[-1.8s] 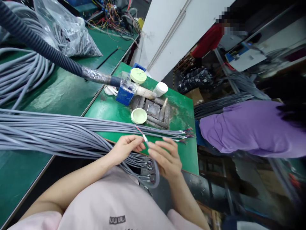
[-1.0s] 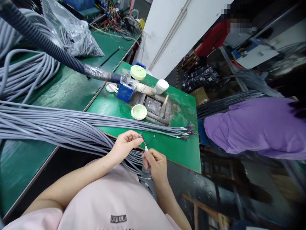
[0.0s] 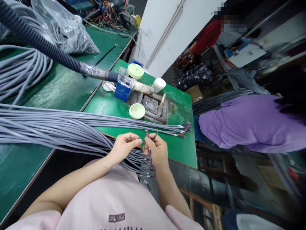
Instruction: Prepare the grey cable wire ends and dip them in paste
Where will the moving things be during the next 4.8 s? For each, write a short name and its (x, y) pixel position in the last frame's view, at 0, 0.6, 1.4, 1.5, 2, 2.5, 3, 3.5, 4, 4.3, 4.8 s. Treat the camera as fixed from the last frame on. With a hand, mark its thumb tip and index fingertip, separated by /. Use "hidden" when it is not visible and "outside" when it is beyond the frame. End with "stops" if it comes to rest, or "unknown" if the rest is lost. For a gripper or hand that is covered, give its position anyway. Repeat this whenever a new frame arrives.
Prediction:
grey cable with stripped wire ends: (151, 161) (165, 135) (161, 129) (162, 129) (165, 147) (160, 159) (165, 187) hidden hidden hidden hidden
grey cable with stripped wire ends: hidden hidden hidden hidden hidden hidden (161, 131) (165, 134) (142, 156) (136, 163) (134, 153)
left hand: (144, 140)/(139, 142) (138, 135)/(139, 137) (138, 137)/(139, 138) (138, 137)/(139, 138) (138, 137)/(139, 138) (142, 141)/(141, 140) (136, 133)/(138, 130) (145, 133)/(143, 132) (142, 150)/(141, 149) (138, 154)/(137, 154) (128, 136)/(128, 134)
right hand: (145, 137)/(146, 142) (157, 107)/(160, 112) (155, 106)/(156, 109) (156, 105)/(157, 108) (157, 120)/(160, 123) (153, 132)/(154, 138) (180, 166)/(181, 170) (166, 146)/(157, 141) (140, 158)/(137, 162) (133, 162)/(129, 169) (132, 154)/(128, 158)

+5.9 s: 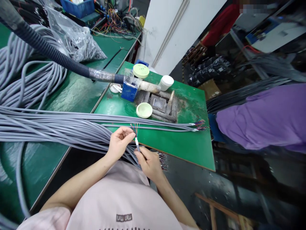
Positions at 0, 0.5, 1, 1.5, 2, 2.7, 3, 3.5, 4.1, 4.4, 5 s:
grey cable with stripped wire ends: (139, 150) (137, 149) (137, 148) (137, 148) (145, 168) (152, 155) (160, 139) (162, 132) (169, 128) (166, 125) (169, 126)
left hand: (135, 133)/(133, 133) (135, 133)/(133, 132) (134, 133)/(132, 134) (135, 131)/(133, 133) (144, 146)/(144, 145) (145, 136)/(140, 139) (146, 134)/(145, 131) (140, 135)/(139, 134) (140, 133)/(138, 134) stops
right hand: (137, 151)/(135, 157) (136, 151)/(135, 156) (135, 150)/(136, 158) (136, 150)/(135, 156) (145, 142)/(140, 148) (146, 135)/(145, 140) (151, 114)/(153, 120) (147, 108)/(148, 112) (165, 102)/(166, 106) (165, 103)/(165, 106) (167, 101)/(168, 106)

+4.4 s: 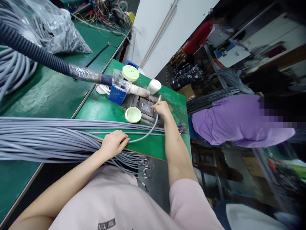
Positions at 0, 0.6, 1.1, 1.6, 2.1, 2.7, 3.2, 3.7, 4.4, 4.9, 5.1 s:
grey cable with stripped wire ends: (153, 128) (156, 130) (153, 128) (161, 133) (149, 163) (146, 167) (145, 175) (141, 169) (155, 130) (151, 129) (155, 127)
left hand: (128, 139)/(128, 140) (129, 139)/(128, 140) (129, 139)/(128, 140) (129, 139)/(129, 140) (137, 136)/(135, 134) (141, 143)/(143, 136) (145, 158)/(145, 159) (137, 145)/(138, 146) (116, 145)/(120, 141) (116, 144)/(120, 141) (116, 141)/(121, 139)
right hand: (153, 107)/(153, 110) (155, 106)/(156, 111) (152, 107)/(152, 111) (157, 109)/(158, 116) (137, 133)/(139, 141) (144, 148)/(140, 152) (141, 141)/(142, 143) (144, 151)/(136, 149) (143, 111)/(140, 109) (139, 111)/(136, 111) (148, 106)/(145, 106)

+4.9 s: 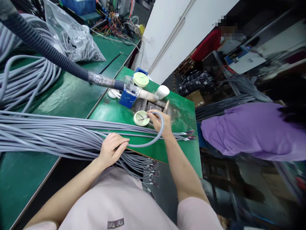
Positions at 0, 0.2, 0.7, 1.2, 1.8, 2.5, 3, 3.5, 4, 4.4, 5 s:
grey cable with stripped wire ends: (160, 132) (165, 130) (152, 116) (152, 115) (161, 173) (159, 173) (159, 174) (158, 170) (162, 164) (171, 136) (165, 132)
left hand: (126, 144)/(131, 142) (127, 142)/(131, 139) (132, 130)/(135, 124) (134, 129)/(136, 122) (153, 152)/(155, 147) (146, 153)/(145, 151) (149, 149)/(144, 149) (149, 147)/(146, 147) (152, 144)/(149, 144) (145, 146)/(146, 145) (141, 145)/(143, 145)
right hand: (149, 114)/(146, 114) (158, 110)/(154, 109) (169, 101)/(166, 104) (166, 101)/(163, 104) (162, 167)/(155, 165) (153, 166)/(149, 161) (145, 155)/(145, 150) (151, 144)/(151, 149) (156, 136)/(157, 142) (166, 115)/(168, 117) (160, 113)/(160, 115)

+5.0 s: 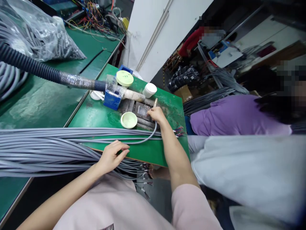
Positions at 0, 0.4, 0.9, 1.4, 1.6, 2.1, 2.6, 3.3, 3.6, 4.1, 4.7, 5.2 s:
grey cable with stripped wire ends: (154, 132) (161, 143) (166, 156) (170, 170) (170, 173) hidden hidden hidden hidden hidden hidden hidden
grey cable with stripped wire ends: hidden hidden hidden hidden hidden (156, 140) (163, 156) (144, 178) (142, 175) (141, 174) (147, 183) (151, 194)
left hand: (127, 150)/(130, 150) (127, 151)/(130, 150) (129, 152)/(130, 151) (128, 154)/(129, 152) (129, 155)/(130, 153) (134, 143)/(134, 139) (139, 162)/(137, 163) (147, 174)/(145, 172) (139, 162)/(136, 161) (138, 162)/(136, 160) (146, 161)/(143, 164) (147, 160)/(143, 161)
right hand: (148, 113)/(148, 115) (152, 118)/(155, 122) (158, 128)/(160, 139) (162, 142)/(162, 151) (162, 144)/(162, 153) (164, 182)/(166, 192) (190, 151)/(183, 149) (144, 185)/(139, 184) (142, 182)/(136, 182) (141, 181)/(136, 182) (146, 167)/(141, 170) (150, 165)/(144, 170)

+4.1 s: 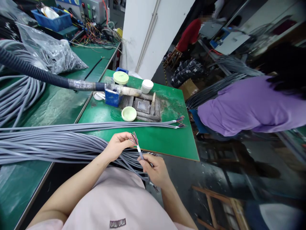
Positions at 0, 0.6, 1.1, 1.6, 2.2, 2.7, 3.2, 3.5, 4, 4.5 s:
grey cable with stripped wire ends: (142, 157) (148, 164) (152, 172) (152, 172) (150, 170) (151, 166) (150, 167) (150, 167) (150, 162) (149, 153)
left hand: (136, 142)/(134, 142) (143, 141)/(140, 144) (144, 141)/(140, 143) (145, 139)/(141, 140) (142, 138)/(139, 141) (142, 139)/(140, 140) (141, 138)/(141, 137) (142, 137)/(140, 138) (143, 140)/(139, 141) (135, 135)/(136, 136)
right hand: (141, 160)/(137, 163) (144, 147)/(140, 152) (147, 144)/(143, 151) (146, 145)/(143, 152) (146, 144)/(143, 149) (145, 142)/(143, 146) (144, 143)/(143, 148) (143, 144)/(141, 148) (143, 140)/(140, 137) (137, 132)/(135, 131)

